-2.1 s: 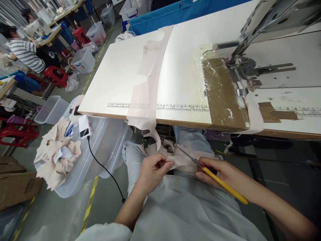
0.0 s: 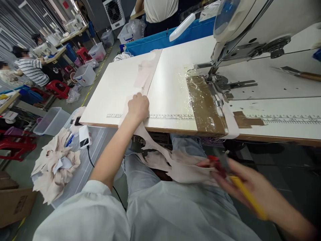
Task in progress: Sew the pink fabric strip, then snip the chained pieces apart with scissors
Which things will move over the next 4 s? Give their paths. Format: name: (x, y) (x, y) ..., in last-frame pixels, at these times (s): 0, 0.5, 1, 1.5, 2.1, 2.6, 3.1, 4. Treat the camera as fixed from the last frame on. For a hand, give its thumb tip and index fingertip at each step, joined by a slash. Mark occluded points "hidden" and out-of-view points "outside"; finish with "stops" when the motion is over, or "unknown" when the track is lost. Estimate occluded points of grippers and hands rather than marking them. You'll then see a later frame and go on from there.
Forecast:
yellow and red handled scissors: hidden hidden (202, 179) (180, 172) (178, 174) (197, 179) (210, 179) (188, 175)
chained pink fabric strip: (140, 100) (140, 116) (141, 113) (142, 114) (143, 113) (146, 111) (143, 100) (142, 103)
left hand: (142, 106)/(145, 103) (135, 129)/(137, 133) (154, 161)/(155, 165) (154, 164)/(155, 169) (156, 165)/(155, 171) (153, 154)/(159, 152) (145, 158)/(148, 159) (160, 160)/(159, 167)

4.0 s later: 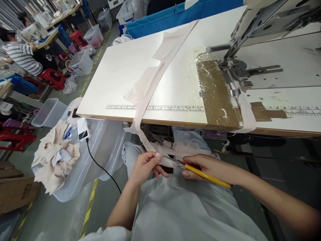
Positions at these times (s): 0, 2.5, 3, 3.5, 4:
yellow and red handled scissors: (193, 170) (218, 185) (185, 167) (180, 169) (179, 168)
chained pink fabric strip: (145, 92) (142, 103) (143, 106) (144, 105) (146, 103)
left hand: (164, 155)/(162, 162) (156, 157)/(156, 159) (153, 159)/(155, 165) (153, 160)/(156, 167) (153, 156)/(154, 160)
right hand: (179, 174)/(195, 171) (199, 180)/(209, 184) (172, 172)/(187, 167) (171, 170)/(187, 167) (171, 168)/(186, 167)

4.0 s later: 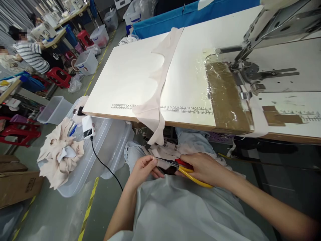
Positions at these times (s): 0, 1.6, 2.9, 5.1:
yellow and red handled scissors: (185, 170) hidden (197, 171) (209, 180)
chained pink fabric strip: (153, 104) (135, 98) (135, 98) (144, 106)
left hand: (158, 157)/(158, 161) (144, 151)/(144, 152) (169, 156)/(168, 163) (159, 158)/(160, 162)

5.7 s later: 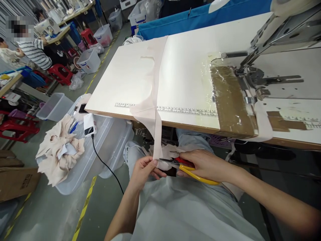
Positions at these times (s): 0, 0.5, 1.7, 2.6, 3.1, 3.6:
yellow and red handled scissors: (187, 169) (183, 168) hidden (238, 192) (202, 174) (198, 173)
chained pink fabric strip: (151, 106) (152, 105) (143, 97) stops
left hand: (159, 158)/(160, 164) (160, 159)/(160, 166) (154, 158)/(157, 156) (183, 156)/(178, 162) (172, 158)/(170, 164) (171, 156)/(169, 163)

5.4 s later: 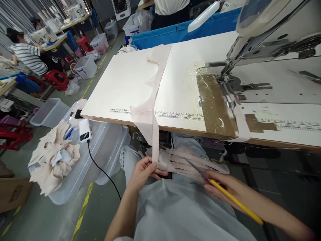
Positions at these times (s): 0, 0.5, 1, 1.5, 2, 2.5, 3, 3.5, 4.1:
yellow and red handled scissors: (221, 189) (185, 172) (182, 171) (188, 173) (217, 178) (203, 176) (192, 173) (190, 175) (189, 175)
chained pink fabric strip: (148, 109) (149, 112) (151, 110) (151, 108) (142, 93) (147, 104) stops
left hand: (158, 162)/(158, 166) (158, 162)/(158, 167) (158, 161)/(157, 167) (148, 147)/(143, 141) (132, 151)/(131, 154) (167, 161)/(165, 170) (163, 158)/(162, 165) stops
right hand: (202, 185)/(213, 189) (174, 174)/(188, 171) (175, 171)/(188, 171) (178, 171)/(193, 171) (199, 174)/(213, 178) (184, 172)/(198, 175) (178, 178)/(192, 174) (175, 178)/(191, 176) (174, 176)/(193, 174)

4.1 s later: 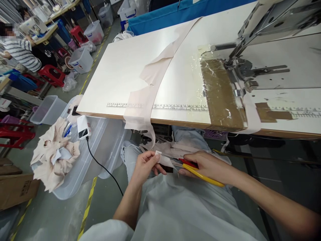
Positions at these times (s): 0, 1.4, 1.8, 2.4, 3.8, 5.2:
yellow and red handled scissors: (191, 169) hidden (220, 179) (184, 167) (191, 169) (192, 169)
chained pink fabric strip: (145, 98) (149, 106) (147, 102) (152, 104) (154, 102) (113, 99)
left hand: (162, 153)/(161, 159) (139, 134)/(139, 137) (157, 153)/(157, 156) (158, 155)/(157, 160) (148, 138)/(144, 132) (163, 154)/(162, 161)

